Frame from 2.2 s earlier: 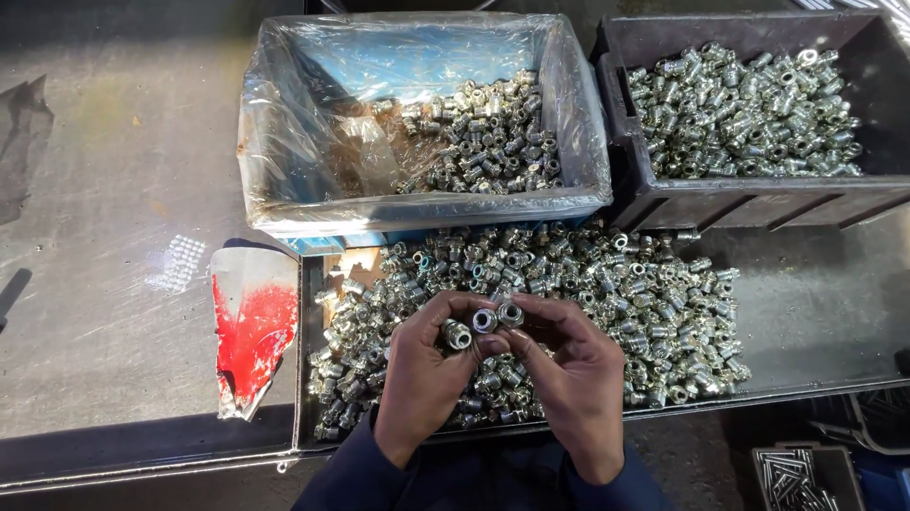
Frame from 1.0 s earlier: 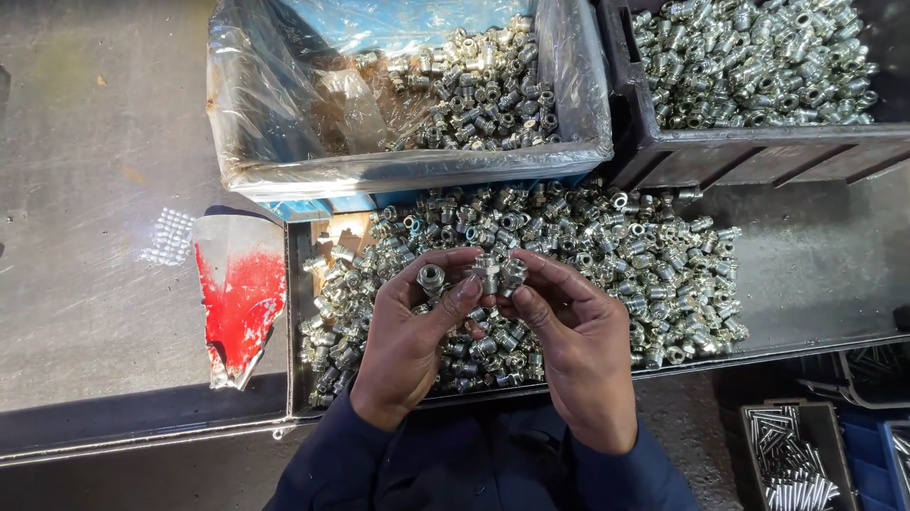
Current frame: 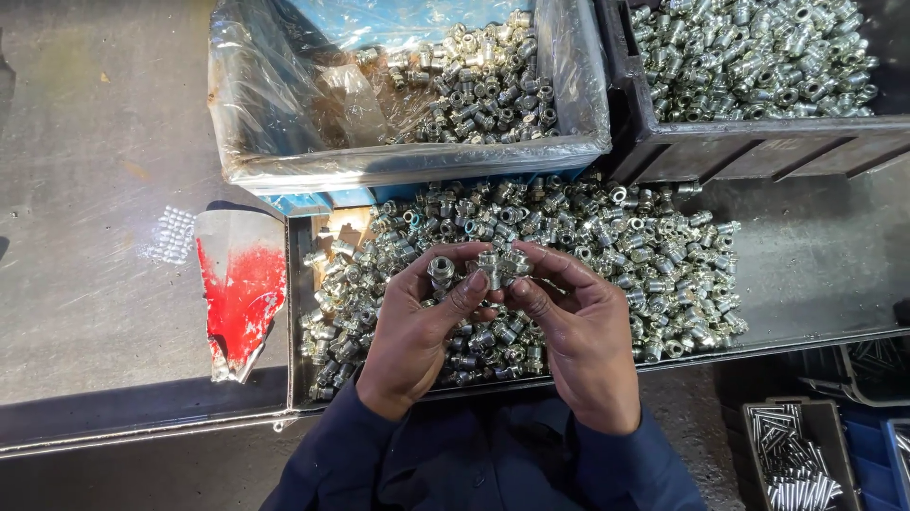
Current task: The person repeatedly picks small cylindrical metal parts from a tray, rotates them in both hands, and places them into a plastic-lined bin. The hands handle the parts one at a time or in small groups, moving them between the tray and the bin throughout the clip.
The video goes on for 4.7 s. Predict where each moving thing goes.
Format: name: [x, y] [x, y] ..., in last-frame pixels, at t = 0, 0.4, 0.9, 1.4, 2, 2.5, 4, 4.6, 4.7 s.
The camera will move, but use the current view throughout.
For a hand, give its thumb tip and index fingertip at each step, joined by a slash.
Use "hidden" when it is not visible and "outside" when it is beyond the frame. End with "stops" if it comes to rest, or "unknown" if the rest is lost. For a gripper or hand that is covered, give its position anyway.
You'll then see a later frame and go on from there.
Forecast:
silver threaded metal fitting: [441, 270] [433, 241] [489, 283] [490, 279] [477, 257] [507, 259] [483, 288] [485, 274] [483, 275]
silver threaded metal fitting: hidden hidden hidden [504, 302] [496, 270] [528, 272] [514, 274] stops
left hand: [485, 281]/[488, 253] [457, 234]/[469, 227] [491, 304]/[506, 255] [506, 291]/[507, 248] [482, 263]/[484, 227] [503, 286]/[505, 246] [517, 318]/[499, 252] [495, 300]/[494, 246] [488, 293]/[491, 245]
right hand: [517, 288]/[519, 248] [529, 260]/[535, 222] [501, 291]/[496, 263] [498, 285]/[482, 268] [496, 289]/[495, 255] [530, 286]/[536, 252] [505, 301]/[510, 250] stops

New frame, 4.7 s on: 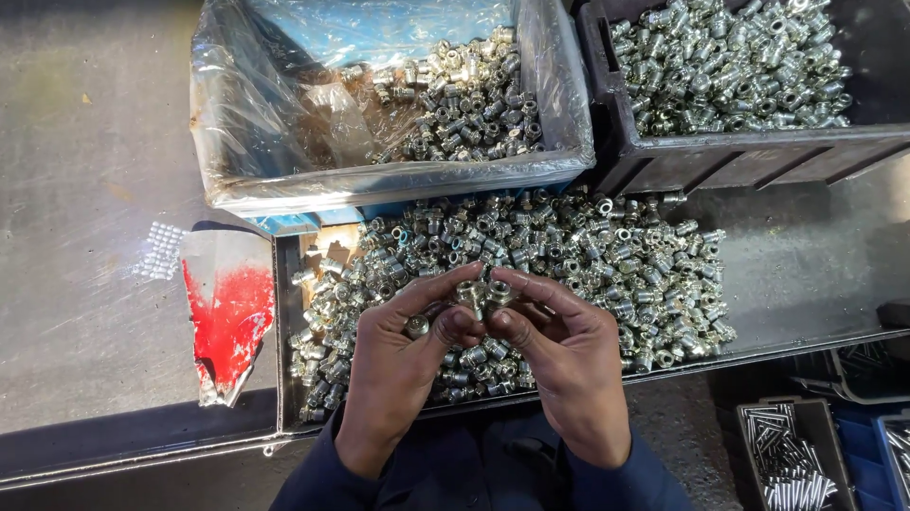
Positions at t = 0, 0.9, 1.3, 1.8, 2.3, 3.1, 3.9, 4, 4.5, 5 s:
silver threaded metal fitting: [498, 292] [494, 292] [495, 292] [492, 295] [489, 297] [517, 279] [519, 279] [524, 283] [519, 260] hidden
left hand: [475, 314]/[477, 264] [469, 317]/[471, 272] [464, 306]/[472, 270] [470, 274]/[456, 207] [496, 228]/[496, 168] [429, 177]/[431, 128] [410, 163]/[433, 171] [419, 172]/[432, 176] [416, 176]/[430, 170] [429, 175]/[436, 176]
right hand: [497, 320]/[499, 272] [488, 320]/[493, 273] [496, 316]/[495, 268] [457, 329]/[461, 272] [481, 318]/[494, 283] [527, 298]/[517, 257] [535, 297]/[517, 256] [529, 299]/[520, 263] [531, 287]/[511, 251] [536, 295]/[498, 262]

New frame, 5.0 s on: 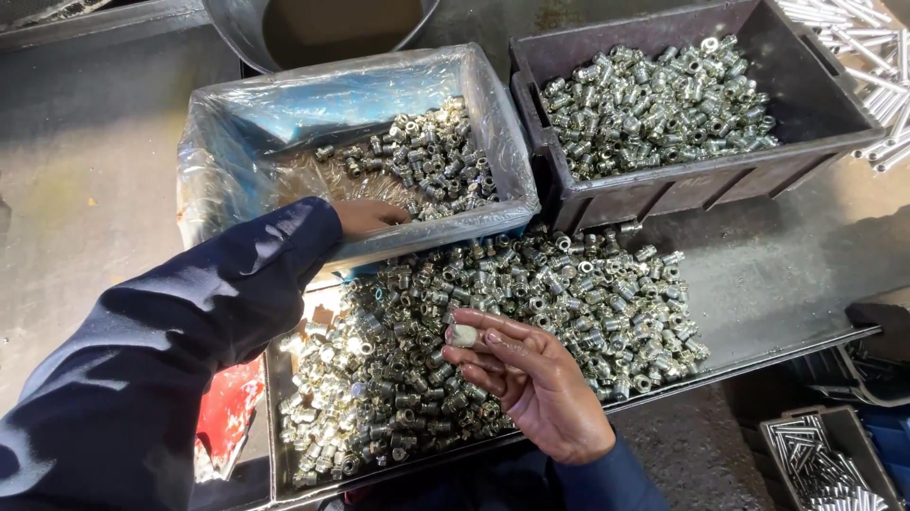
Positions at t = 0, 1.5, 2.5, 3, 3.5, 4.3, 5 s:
silver threaded metal fitting: hidden [457, 344] [440, 353] [437, 349] [438, 354] hidden hidden
silver threaded metal fitting: hidden [481, 337] [469, 344] [466, 343] [465, 347] hidden hidden
silver threaded metal fitting: hidden [407, 372] [384, 390] [384, 386] [380, 388] [389, 372] [397, 360]
left hand: [406, 232]/[415, 231] [463, 364]/[462, 329] [440, 372]/[445, 330] [441, 375]/[443, 331] [431, 367]/[441, 333] [398, 305]/[410, 294] [425, 341]/[438, 307]
right hand: [495, 337]/[462, 309] [473, 353]/[483, 330] [475, 365]/[472, 320] [466, 373]/[468, 324] [471, 365]/[465, 323] [463, 324]/[461, 285] [458, 347]/[456, 321]

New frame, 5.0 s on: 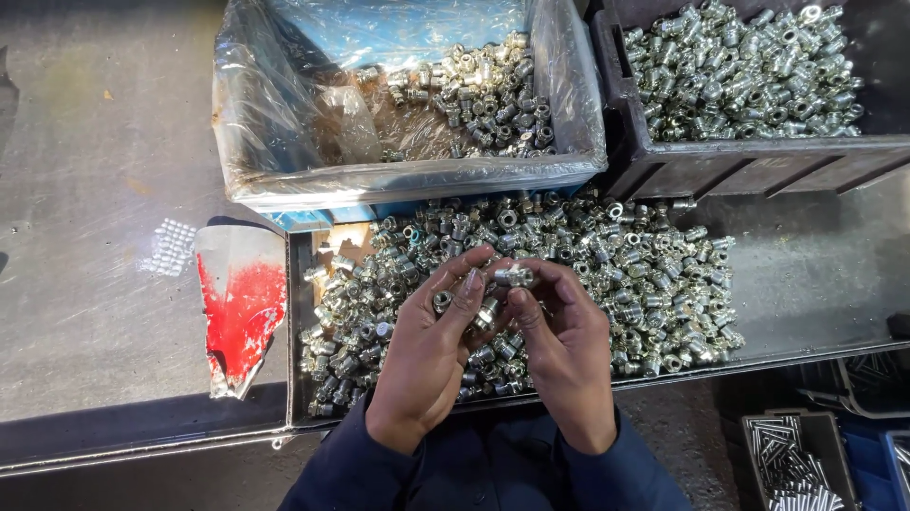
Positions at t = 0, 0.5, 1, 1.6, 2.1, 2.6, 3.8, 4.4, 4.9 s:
silver threaded metal fitting: [442, 301] [439, 331] [450, 345] [433, 338] [434, 336] [432, 333] [422, 326] [419, 324] [433, 322]
silver threaded metal fitting: [513, 277] [512, 292] [533, 297] [522, 305] [522, 303] [517, 298] [497, 305] [532, 257] hidden
silver threaded metal fitting: [486, 312] [485, 308] [503, 319] [492, 313] [495, 312] [490, 307] [473, 308] [466, 310] [478, 312]
silver threaded metal fitting: hidden hidden [472, 326] [459, 326] [461, 327] [459, 321] [442, 321] [439, 321] [453, 322]
left hand: [478, 285]/[490, 252] [497, 319]/[501, 296] [526, 343]/[509, 296] [509, 331]/[503, 295] [519, 339]/[494, 304] [510, 331]/[493, 296] [501, 330]/[473, 300] [486, 328]/[467, 305] [490, 336]/[473, 312]
right hand: [512, 296]/[508, 269] [515, 311]/[509, 273] [527, 317]/[540, 283] [520, 329]/[525, 288] [518, 328]/[525, 288] [517, 327]/[516, 281] [509, 319]/[493, 281] [539, 286]/[557, 248] [486, 341]/[470, 295]

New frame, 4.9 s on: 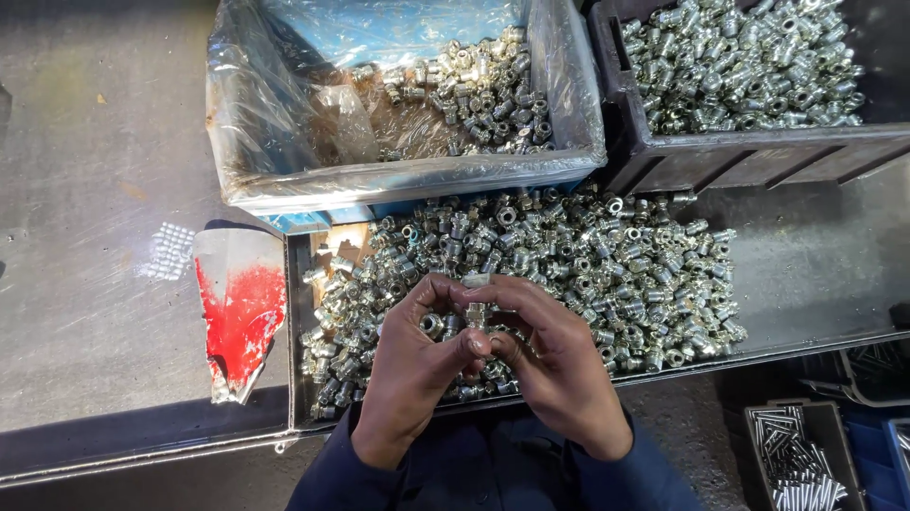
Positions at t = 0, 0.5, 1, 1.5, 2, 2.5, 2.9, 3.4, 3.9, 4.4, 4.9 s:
silver threaded metal fitting: [432, 325] [433, 294] [475, 288] [477, 304] [477, 289] [477, 288] [477, 286] [475, 289] [470, 287] hidden hidden
silver threaded metal fitting: [452, 325] [452, 287] [502, 282] [505, 295] [502, 288] [501, 285] [502, 284] [499, 286] [493, 281] hidden hidden
left hand: [489, 338]/[472, 313] [449, 304]/[456, 254] [490, 312]/[487, 261] [498, 325]/[490, 274] [483, 312]/[482, 263] [469, 301]/[473, 260] [478, 310]/[477, 259] [468, 300]/[475, 262] [462, 288]/[473, 265] [459, 154]/[477, 125] [422, 144]/[421, 154]
right hand: [485, 343]/[469, 298] [575, 210]/[562, 191] [492, 309]/[498, 264] [504, 322]/[510, 276] [505, 312]/[509, 266] [509, 307]/[506, 260] [505, 312]/[509, 262] [511, 304]/[506, 263] [510, 293]/[498, 258] [515, 126]/[517, 106] [503, 158]/[498, 156]

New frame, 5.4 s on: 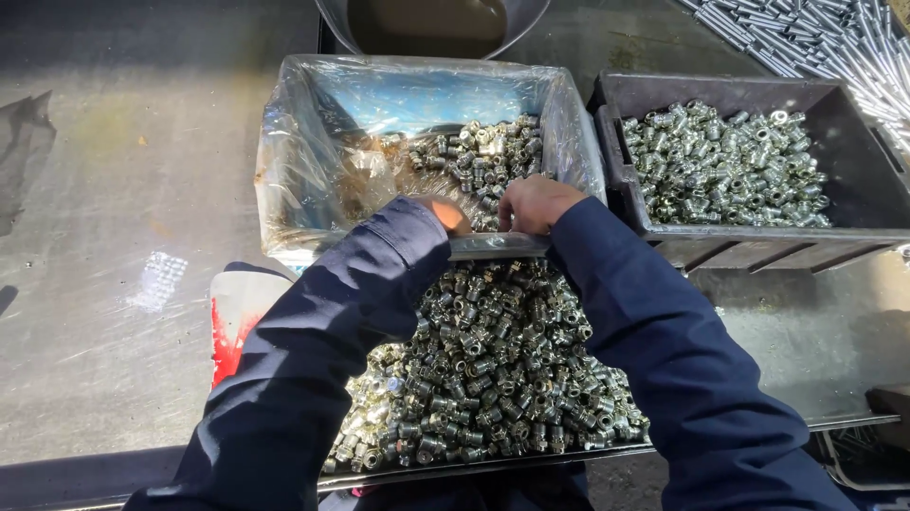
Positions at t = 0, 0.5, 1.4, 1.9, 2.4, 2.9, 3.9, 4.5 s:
silver threaded metal fitting: hidden hidden [488, 266] [508, 313] [496, 343] [514, 361] [520, 364] [510, 355]
silver threaded metal fitting: hidden [443, 222] [447, 260] [451, 333] [473, 359] [480, 362] [497, 369] [488, 359]
silver threaded metal fitting: hidden hidden [422, 275] [427, 352] [445, 373] [448, 375] [456, 381] [442, 375]
left hand: [460, 223]/[454, 231] [463, 172]/[464, 179] [464, 228]/[478, 227] [483, 342]/[469, 305] [501, 374]/[488, 327] [509, 394]/[498, 346] [505, 392]/[505, 353] [489, 380]/[488, 337]
right hand: [511, 234]/[506, 232] [496, 203]/[489, 186] [461, 243]/[456, 218] [528, 291]/[514, 296] [494, 365]/[504, 330] [499, 383]/[509, 335] [519, 390]/[524, 343] [511, 385]/[513, 339]

